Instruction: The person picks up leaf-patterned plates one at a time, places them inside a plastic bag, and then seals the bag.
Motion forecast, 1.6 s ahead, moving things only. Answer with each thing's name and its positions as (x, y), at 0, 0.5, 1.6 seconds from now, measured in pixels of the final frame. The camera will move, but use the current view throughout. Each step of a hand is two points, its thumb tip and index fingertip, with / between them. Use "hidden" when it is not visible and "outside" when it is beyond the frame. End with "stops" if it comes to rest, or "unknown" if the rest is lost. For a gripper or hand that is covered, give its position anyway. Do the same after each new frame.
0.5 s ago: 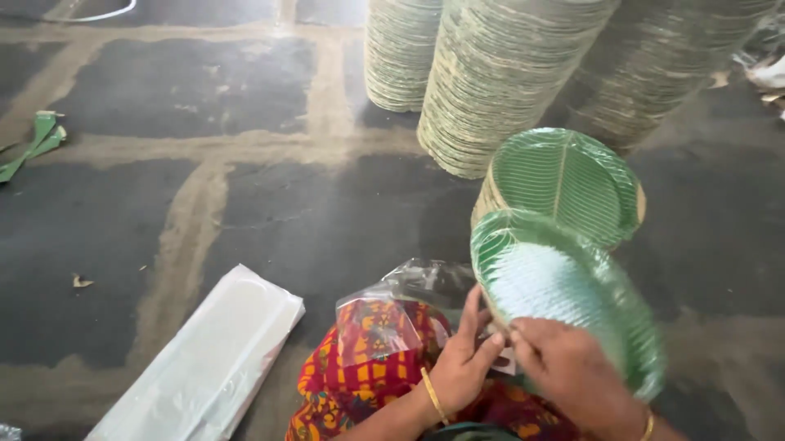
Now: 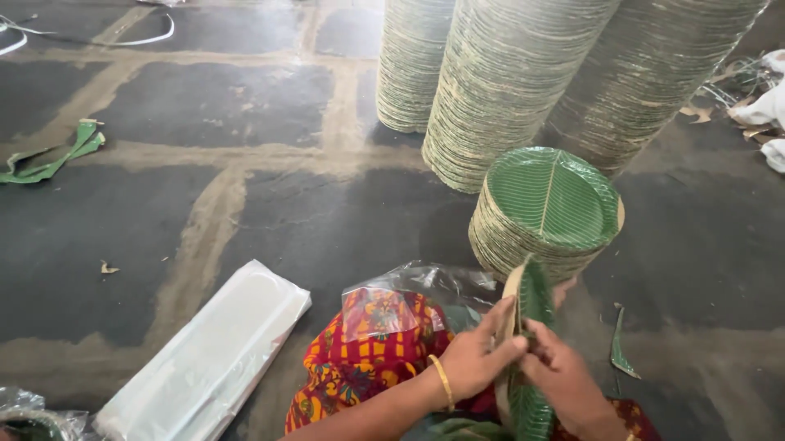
green leaf-patterned plate: (534, 343) (422, 268) (468, 314)
plate with plain brown paper side: (509, 321) (591, 292) hidden
left hand: (516, 342)/(506, 294) (360, 273)/(346, 238) (406, 342)/(401, 298)
right hand: (520, 351)/(510, 327) (660, 361)/(645, 339) (580, 258)/(579, 253)

